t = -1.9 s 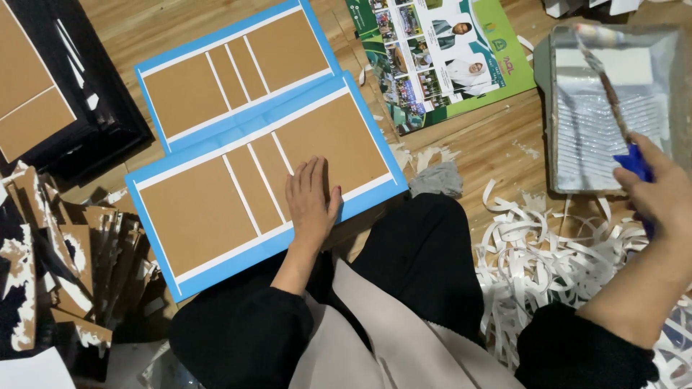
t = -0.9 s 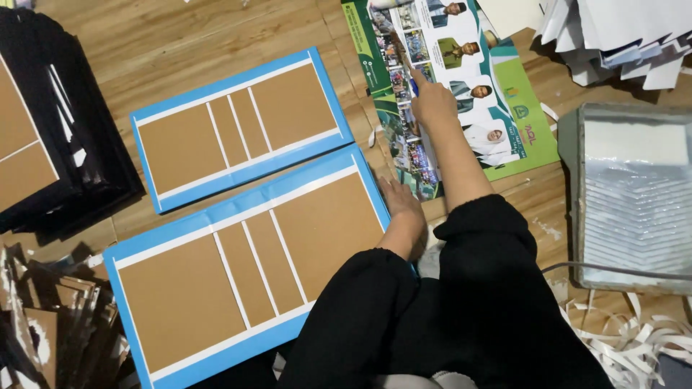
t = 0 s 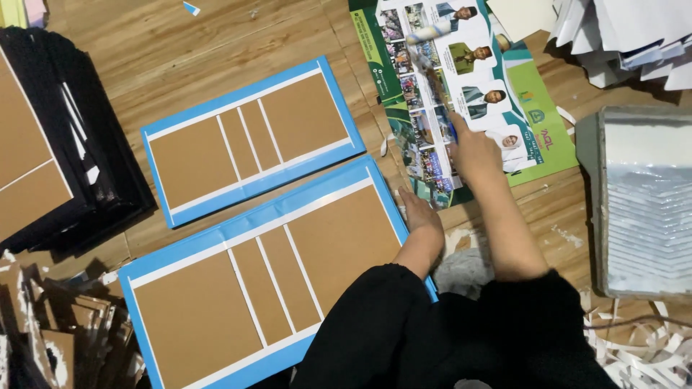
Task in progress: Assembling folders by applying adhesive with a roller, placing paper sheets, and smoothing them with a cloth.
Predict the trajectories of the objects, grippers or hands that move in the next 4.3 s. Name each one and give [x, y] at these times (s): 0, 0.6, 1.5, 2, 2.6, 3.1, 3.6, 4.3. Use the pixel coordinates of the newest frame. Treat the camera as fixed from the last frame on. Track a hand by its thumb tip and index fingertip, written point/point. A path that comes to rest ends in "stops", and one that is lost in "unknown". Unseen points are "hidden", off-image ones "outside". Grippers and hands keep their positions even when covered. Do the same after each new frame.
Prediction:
paint roller with blue handle: [438, 92] [463, 72] [497, 110] [499, 128] [486, 95] [552, 244] [521, 207] [531, 267]
left hand: [433, 220]/[426, 212] [434, 227]/[424, 216] [433, 247]/[425, 211] [435, 251]/[421, 230] [435, 259]/[423, 228] [437, 251]/[426, 218] [437, 238]/[422, 227] [438, 238]/[424, 227]
right hand: [451, 144]/[449, 117] [468, 114]/[470, 89] [510, 162]/[513, 130] [511, 181]/[511, 147] [499, 150]/[501, 116] [565, 299]/[565, 271] [525, 275]/[532, 240] [540, 345]/[545, 302]

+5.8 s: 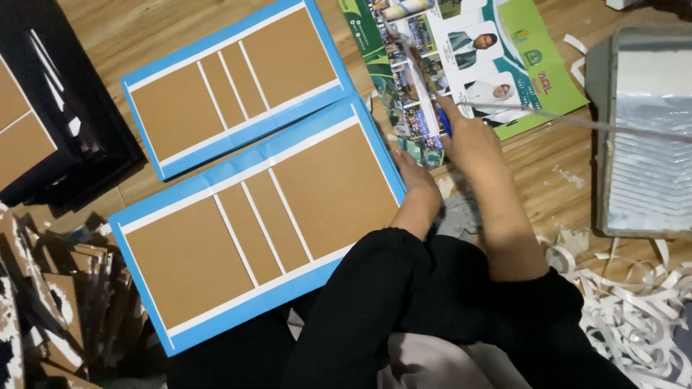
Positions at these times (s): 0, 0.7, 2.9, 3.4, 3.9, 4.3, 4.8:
paint roller with blue handle: [424, 76] [435, 125] [476, 205] [484, 202] [626, 164] [636, 189] [628, 189]
left hand: [432, 185]/[422, 166] [533, 204]/[538, 211] unknown
right hand: [446, 144]/[442, 106] [440, 181]/[451, 147] [483, 266]/[488, 220] [497, 264]/[505, 219] [590, 202]/[627, 194] [594, 209]/[626, 200] outside

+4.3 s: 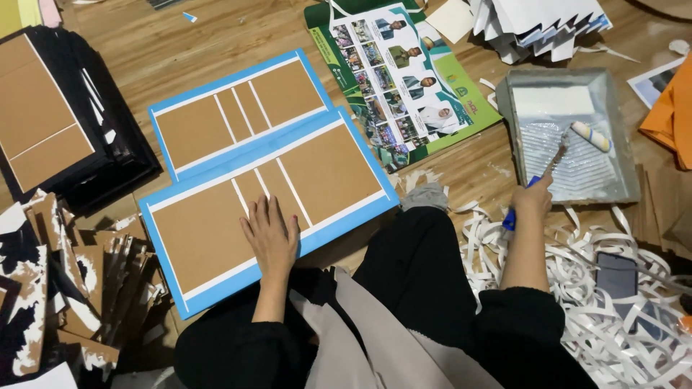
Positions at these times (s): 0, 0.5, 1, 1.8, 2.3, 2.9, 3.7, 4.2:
left hand: [293, 216]/[273, 198] [290, 225]/[272, 206] [300, 230]/[281, 210] [299, 233]/[284, 212] [303, 230]/[284, 210] [305, 223]/[290, 202] [397, 152]/[394, 130] [439, 103]/[443, 92]
right hand: [525, 189]/[545, 179] outside outside [529, 291]/[533, 281] [468, 139]/[464, 134] [448, 121]/[468, 119] [466, 92]/[468, 97] [458, 95]/[459, 96]

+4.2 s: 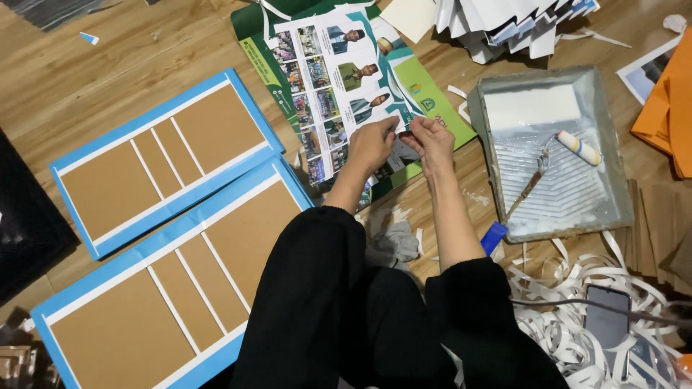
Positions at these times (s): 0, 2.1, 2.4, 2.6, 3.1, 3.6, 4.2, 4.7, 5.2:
printed calendar sheet with white back: [341, 92] [160, 194] [138, 251] [202, 288] [237, 279] [235, 274] stops
right hand: [414, 121]/[416, 121] [351, 132]/[372, 150] [307, 165]/[324, 170] [286, 188]/[301, 188] [295, 194]/[311, 190] [303, 183]/[315, 184] [305, 181]/[317, 183] [292, 189]/[310, 191] [292, 189]/[311, 190]

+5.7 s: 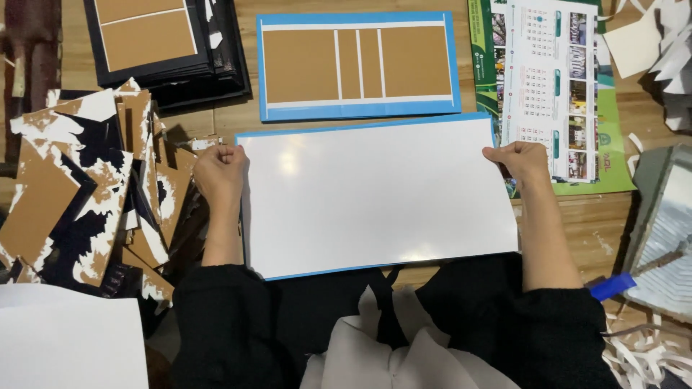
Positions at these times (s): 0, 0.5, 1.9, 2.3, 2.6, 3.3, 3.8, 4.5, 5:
gray cloth: [521, 243] [521, 243] [521, 243] [521, 243] [521, 243] [521, 243] [521, 243] [525, 243] [589, 223]
left hand: [238, 151]/[237, 156] [236, 153]/[236, 156] [239, 148]/[225, 144] [351, 208]/[334, 177] [375, 222]/[353, 188] [302, 230]/[264, 206] [297, 228]/[246, 212] [399, 226]/[370, 189] [390, 230]/[362, 193]
right hand: [485, 152]/[496, 155] [487, 151]/[498, 156] [486, 152]/[516, 161] [483, 148]/[505, 156] [493, 151]/[510, 147] [458, 206]/[491, 183] [519, 231]/[538, 223] [532, 233]/[545, 220] [576, 202]/[581, 181]

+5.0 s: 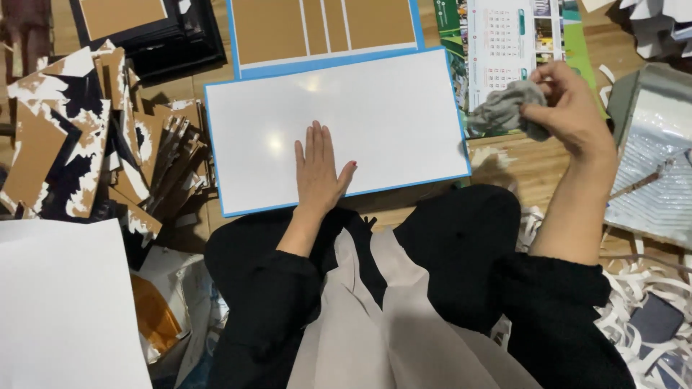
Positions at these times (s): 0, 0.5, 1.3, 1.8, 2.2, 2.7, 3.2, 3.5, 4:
gray cloth: [510, 109] [292, 124] [248, 101] [254, 151] [310, 92] [338, 150] [445, 152] [295, 178] [447, 134]
left hand: [352, 162]/[323, 128] [277, 159]/[253, 135] [266, 185]/[218, 136] [270, 194]/[206, 151] [262, 178]/[206, 142] [249, 177]/[211, 137] [227, 175]/[210, 136] [221, 172]/[214, 132] [268, 156]/[227, 133]
right hand: [518, 112]/[520, 90] [273, 136]/[271, 109] [231, 118]/[226, 87] [242, 173]/[221, 153] [298, 99]/[297, 71] [323, 151]/[328, 122] [431, 159]/[451, 136] [278, 186]/[277, 154] [430, 128]/[450, 104]

